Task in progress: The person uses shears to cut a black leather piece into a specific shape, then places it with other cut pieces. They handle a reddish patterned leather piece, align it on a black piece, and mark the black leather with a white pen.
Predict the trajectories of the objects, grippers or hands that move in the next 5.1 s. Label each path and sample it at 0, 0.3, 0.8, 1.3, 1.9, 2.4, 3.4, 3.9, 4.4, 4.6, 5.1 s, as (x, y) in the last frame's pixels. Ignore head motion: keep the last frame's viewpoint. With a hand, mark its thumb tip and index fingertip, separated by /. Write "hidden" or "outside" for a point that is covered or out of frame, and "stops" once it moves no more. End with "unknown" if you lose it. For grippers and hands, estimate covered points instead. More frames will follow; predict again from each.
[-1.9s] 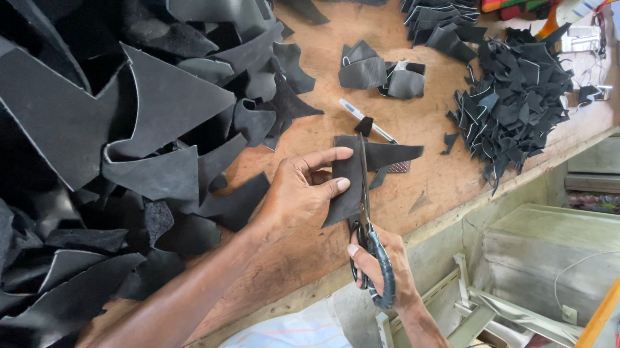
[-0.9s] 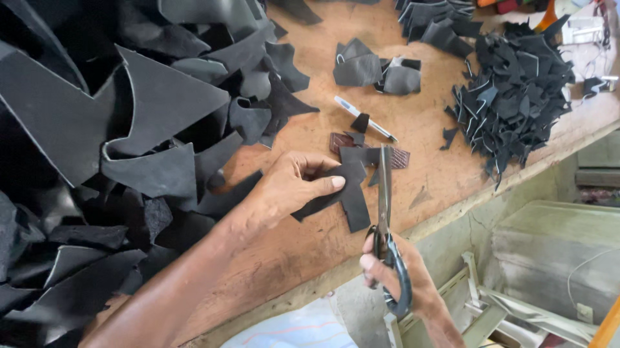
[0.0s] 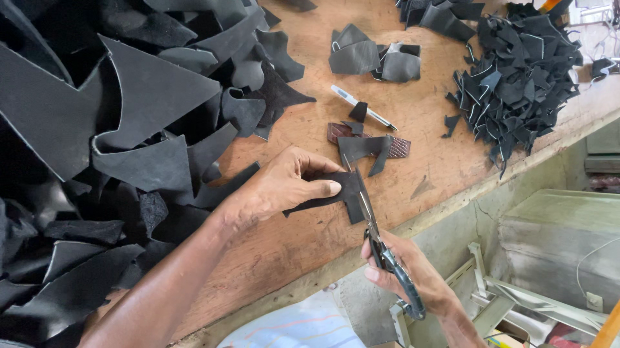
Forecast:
black-handled shears: (378, 242) (376, 241) (377, 243) (300, 230) (298, 225) stops
long black leather piece: (327, 191) (327, 190) (327, 194) (306, 169) (312, 172) (307, 166) (307, 164) (304, 164) stops
short black leather piece: (356, 212) (356, 212) (356, 212) (356, 212) (363, 192) (360, 183) (358, 179) stops
left hand: (337, 189)/(348, 180) (336, 188)/(346, 179) (339, 190)/(348, 183) (310, 156)/(304, 136) (313, 186)/(326, 166) (332, 200)/(341, 177) (348, 214)/(346, 175) (346, 211)/(345, 176) stops
right hand: (364, 273)/(368, 259) (362, 271)/(368, 258) (365, 264)/(380, 265) (312, 256)/(322, 222) (358, 211)/(365, 181) (365, 200)/(364, 175) (362, 196)/(360, 173) stops

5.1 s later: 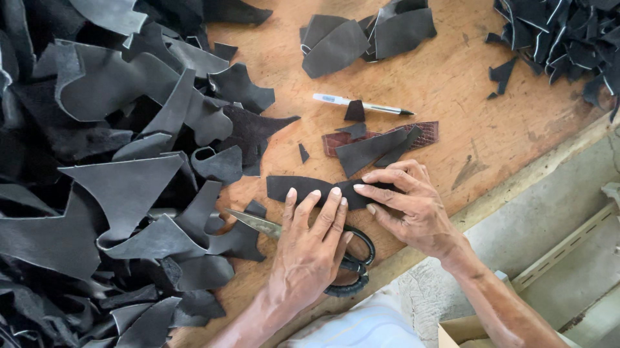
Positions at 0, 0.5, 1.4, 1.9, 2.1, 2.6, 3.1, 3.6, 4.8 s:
long black leather piece: (302, 189) (302, 189) (314, 197) (306, 195) (304, 191) (304, 191) (323, 202) (336, 181) hidden
short black leather piece: (358, 193) (370, 195) (364, 200) (366, 196) (361, 196) (362, 196) (348, 208) (372, 194) hidden
small stack of black leather pieces: (402, 29) (402, 29) (402, 29) (402, 29) (402, 29) (402, 29) (402, 29) (402, 29) (399, 7)
left hand: (347, 237)/(341, 201) (354, 240)/(343, 210) (314, 231)/(323, 212) (300, 272)/(295, 246) (343, 259)/(335, 213) (342, 242)/(336, 208) (307, 204)/(318, 192) (332, 191)/(340, 173) (338, 57)/(328, 13)
right hand: (370, 210)/(360, 189) (396, 172)/(372, 153) (390, 217)/(370, 202) (385, 216)/(394, 190) (367, 221)/(365, 194) (362, 218)/(354, 199) (346, 204)/(349, 195) (370, 191)/(365, 181) (429, 22)/outside

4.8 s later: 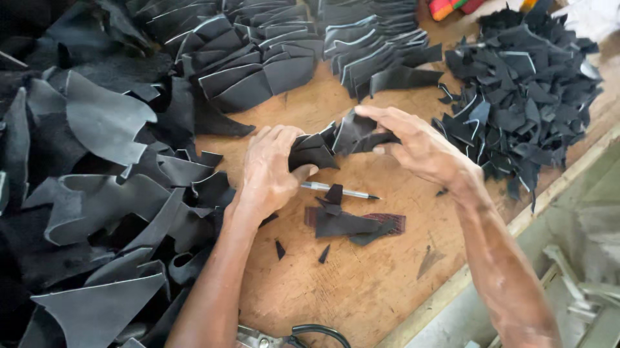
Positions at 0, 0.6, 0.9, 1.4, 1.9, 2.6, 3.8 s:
small stack of black leather pieces: (310, 152) (310, 150) (311, 150) (313, 150) (311, 152) (302, 158) (296, 149)
small stack of black leather pieces: (360, 133) (357, 135) (363, 147) (380, 147) (374, 146) (394, 149) (394, 149)
left hand: (312, 170)/(303, 138) (311, 171)/(303, 131) (313, 172)/(305, 125) (313, 176)/(310, 128) (305, 182)/(298, 144) (293, 183)/(294, 153) (273, 146)/(269, 139)
right hand: (385, 149)/(365, 116) (370, 143)/(352, 124) (375, 151)/(357, 133) (396, 151)/(390, 131) (384, 147)/(377, 131) (341, 145)/(328, 123) (314, 162)/(302, 127)

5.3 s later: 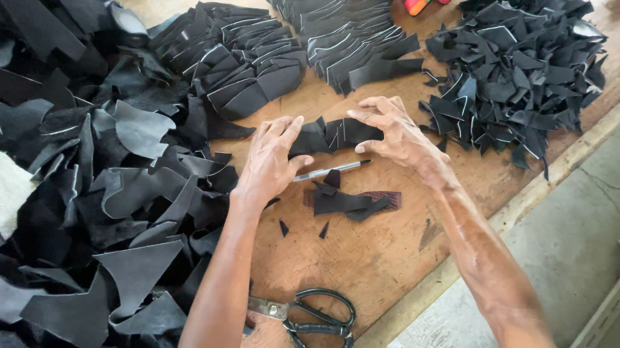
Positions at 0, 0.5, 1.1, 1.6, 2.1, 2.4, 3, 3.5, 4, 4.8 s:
tapered black leather offcut: (338, 203) (338, 203) (338, 203) (349, 214) (343, 225) (345, 212) (337, 210) (287, 181) (247, 168) (247, 168)
white pen: (331, 170) (331, 170) (331, 170) (346, 170) (348, 175) (334, 150) stops
narrow black leather scrap: (368, 209) (368, 209) (368, 209) (371, 227) (370, 250) (368, 242) (349, 223) (311, 194) hidden hidden
small trapezoid black leather scrap: (332, 179) (332, 179) (332, 179) (337, 181) (344, 175) (330, 169) (304, 239) (327, 257) hidden hidden
left hand: (309, 162)/(298, 120) (310, 155)/(303, 119) (317, 199)/(323, 178) (329, 190)/(338, 181) (334, 185)/(344, 172) (324, 182)/(327, 173) (302, 251)/(300, 243) (319, 267)/(320, 260) (297, 263)/(291, 231) (283, 282)/(272, 272)
right hand: (360, 155)/(350, 114) (346, 151)/(337, 114) (376, 220)/(369, 189) (384, 241)/(378, 205) (386, 255)/(372, 244) (385, 245)/(378, 235) (345, 237)/(354, 216) (310, 217)/(311, 204) (313, 265)/(303, 241) (299, 291)/(279, 273)

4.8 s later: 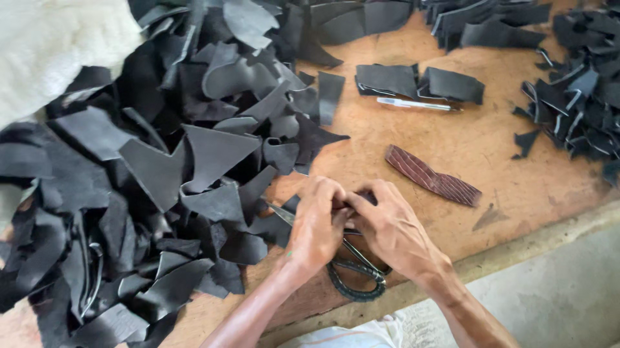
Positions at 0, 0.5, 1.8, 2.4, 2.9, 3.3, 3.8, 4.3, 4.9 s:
reddish patterned leather piece: (433, 177) (433, 177) (446, 182) (417, 189) (290, 120) (111, 142) (163, 104) (130, 112) (126, 137)
left hand: (343, 209)/(340, 195) (332, 211)/(336, 200) (428, 165)/(436, 158) (448, 201)/(460, 174) (208, 275)/(198, 244) (192, 236)/(141, 203) (214, 301)/(192, 269) (123, 193)/(32, 137) (48, 262)/(6, 235)
right hand: (357, 222)/(345, 199) (348, 215)/(343, 201) (484, 156)/(497, 132) (408, 207)/(443, 187) (262, 189)/(272, 140) (97, 186)/(68, 154) (161, 138)/(147, 122) (123, 152)/(112, 113) (114, 179)/(103, 149)

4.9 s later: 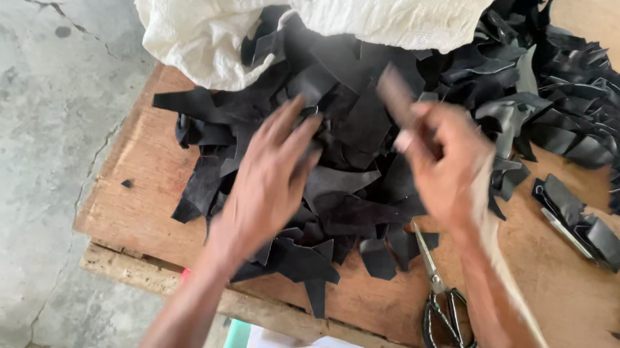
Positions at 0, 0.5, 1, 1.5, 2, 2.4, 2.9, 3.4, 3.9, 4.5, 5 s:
reddish patterned leather piece: (407, 109) (423, 148) (389, 128) (481, 155) (426, 194) (411, 187) (425, 165) (475, 182) (476, 177) (459, 190) (394, 186)
notched squarish black leather piece: hidden hidden hidden hidden hidden hidden hidden hidden (364, 138) (357, 149) (370, 161)
left hand: (310, 159)/(312, 121) (331, 258)/(341, 235) (292, 191)/(293, 165) (252, 194)/(223, 156) (263, 235)/(261, 194) (352, 185)/(348, 129) (371, 189)/(363, 152) (379, 150)/(376, 148) (340, 129)/(346, 114) (338, 162)/(340, 123) (341, 177)/(346, 143)
right hand: (401, 138)/(419, 114) (395, 174)/(410, 172) (349, 154)/(381, 152) (441, 192)/(458, 170) (422, 218)/(428, 205) (399, 212)/(420, 194) (410, 187)/(424, 164) (445, 206)/(456, 191) (456, 212)/(463, 183) (462, 212)/(468, 178) (417, 209)/(429, 179)

